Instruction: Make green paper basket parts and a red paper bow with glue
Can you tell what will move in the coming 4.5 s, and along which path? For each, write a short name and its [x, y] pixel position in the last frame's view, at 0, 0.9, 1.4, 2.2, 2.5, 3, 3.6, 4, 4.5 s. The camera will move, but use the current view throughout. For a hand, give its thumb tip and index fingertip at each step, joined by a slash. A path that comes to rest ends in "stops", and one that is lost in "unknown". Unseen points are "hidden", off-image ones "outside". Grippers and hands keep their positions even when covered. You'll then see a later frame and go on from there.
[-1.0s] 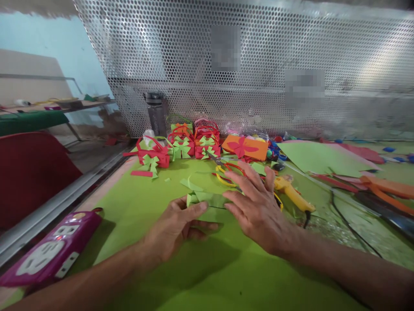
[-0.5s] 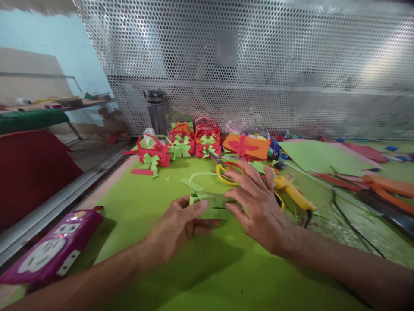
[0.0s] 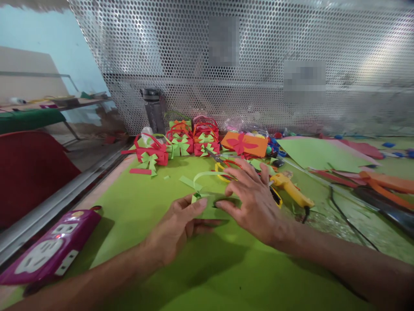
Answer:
green paper basket: [211, 204] [211, 201] [206, 201] [207, 201] [205, 208] [201, 205] [198, 203] [199, 205] [203, 206]
left hand: [209, 200]/[214, 197] [210, 202]/[213, 196] [199, 191]/[210, 191] [207, 201]/[207, 187] [208, 202]/[207, 191] [212, 209]/[207, 193] [206, 201]/[200, 190] [205, 201]/[198, 192] [208, 205]/[202, 195]
right hand: [219, 200]/[229, 200] [218, 201]/[224, 200] [217, 222]/[216, 189] [224, 208]/[215, 191] [222, 206]/[212, 193] [222, 204]/[213, 194] [218, 225]/[208, 217] [216, 223]/[208, 212] [222, 215]/[215, 209]

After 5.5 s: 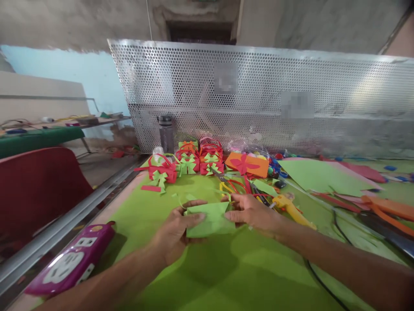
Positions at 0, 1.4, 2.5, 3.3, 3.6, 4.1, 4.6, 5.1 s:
green paper basket: [209, 219] [185, 187] stops
red paper bow: [244, 164] [244, 164] [244, 164] [242, 163] [241, 161] [214, 241] [220, 239] [216, 236]
yellow hot glue gun: [290, 208] [290, 208] [290, 208] [290, 208] [290, 208] [290, 208] [290, 208] [284, 195]
left hand: [207, 215]/[202, 203] [204, 225]/[201, 209] [212, 218]/[203, 202] [213, 219]/[206, 203] [214, 221]/[207, 204] [199, 186]/[200, 183] [222, 273]/[221, 260] [216, 276]/[214, 258]
right hand: [223, 216]/[220, 203] [211, 212]/[209, 193] [266, 202]/[263, 207] [248, 181]/[239, 176] [240, 172]/[237, 165] [250, 271]/[218, 263] [263, 208]/[257, 207] [276, 199]/[275, 199]

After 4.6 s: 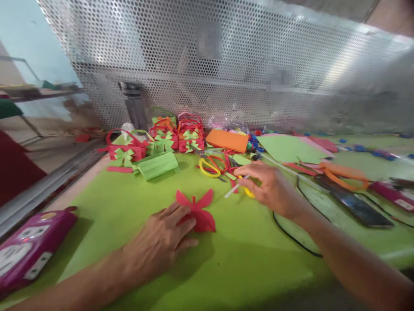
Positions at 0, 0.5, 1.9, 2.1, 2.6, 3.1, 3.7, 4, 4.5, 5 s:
yellow hot glue gun: [256, 175] [258, 166] [271, 143] [249, 150] [223, 189] [228, 196] [222, 197] [222, 198] [224, 198] [222, 201]
left hand: [198, 238]/[197, 227] [192, 241]/[192, 227] [190, 237]/[191, 221] [191, 242]/[191, 225] [188, 245]/[183, 215] [192, 255]/[185, 214] [194, 255]/[191, 218] [194, 251]/[190, 218] stops
right hand: [236, 178]/[231, 178] [251, 170]/[250, 170] [267, 151]/[267, 153] [248, 165]/[248, 166] [224, 206]/[222, 211] [225, 215]/[229, 217] [220, 221]/[233, 225] [219, 222]/[229, 225] [220, 220]/[217, 208] [218, 222]/[213, 208]

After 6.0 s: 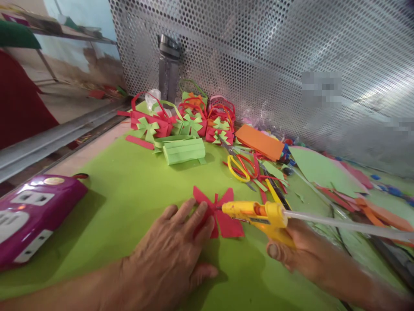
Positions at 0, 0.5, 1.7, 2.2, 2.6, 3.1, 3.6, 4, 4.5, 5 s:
yellow hot glue gun: [263, 216] [260, 216] [278, 215] [289, 183] [279, 179] [278, 172] stops
left hand: [217, 272]/[212, 223] [219, 272]/[213, 224] [209, 257]/[214, 218] [204, 249]/[215, 215] [214, 262]/[211, 217] [214, 264]/[211, 221] [208, 255]/[210, 223] [210, 256]/[212, 226] [211, 261]/[211, 226] [213, 262]/[211, 226]
right hand: [261, 243]/[244, 223] [260, 246]/[244, 219] [277, 242]/[271, 222] [295, 192]/[296, 180] [288, 187]/[285, 175] [234, 192]/[226, 184] [226, 189]/[223, 193] [228, 198]/[220, 202] [230, 203]/[223, 203] [224, 201]/[225, 202]

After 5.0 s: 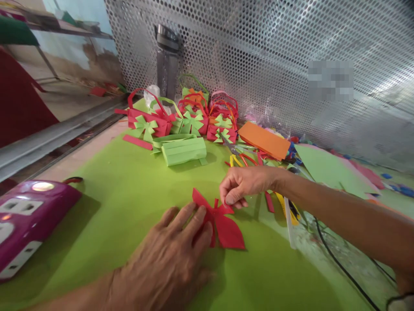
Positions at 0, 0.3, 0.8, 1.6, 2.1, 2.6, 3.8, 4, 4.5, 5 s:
red paper bow: [218, 219] [218, 220] [218, 219] [218, 220] [218, 219] [220, 221] [221, 228] stops
left hand: [215, 272]/[212, 232] [217, 270]/[214, 230] [217, 269]/[213, 231] [219, 275]/[212, 227] [219, 266]/[212, 227] [213, 224]/[215, 238] [197, 212]/[220, 208] [201, 213]/[216, 209] stops
right hand: [226, 206]/[228, 207] [225, 210]/[228, 208] [227, 204]/[228, 210] [224, 205]/[224, 208] [224, 205]/[224, 208] [223, 204]/[220, 207] [218, 201]/[213, 203] [226, 196]/[221, 196] [249, 229]/[242, 220] [241, 223]/[235, 220]

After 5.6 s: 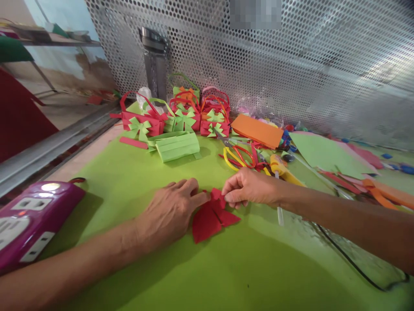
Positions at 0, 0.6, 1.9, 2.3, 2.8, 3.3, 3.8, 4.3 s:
left hand: [194, 201]/[210, 198] [195, 204]/[210, 199] [196, 205]/[209, 200] [198, 208]/[214, 204] [199, 208]/[213, 205] [201, 208]/[210, 206] stops
right hand: [226, 201]/[226, 201] [224, 202]/[223, 205] [222, 202]/[223, 205] [224, 202]/[221, 206] [220, 199]/[220, 196] [224, 190]/[223, 194] [219, 192]/[221, 187] [217, 197]/[212, 185]

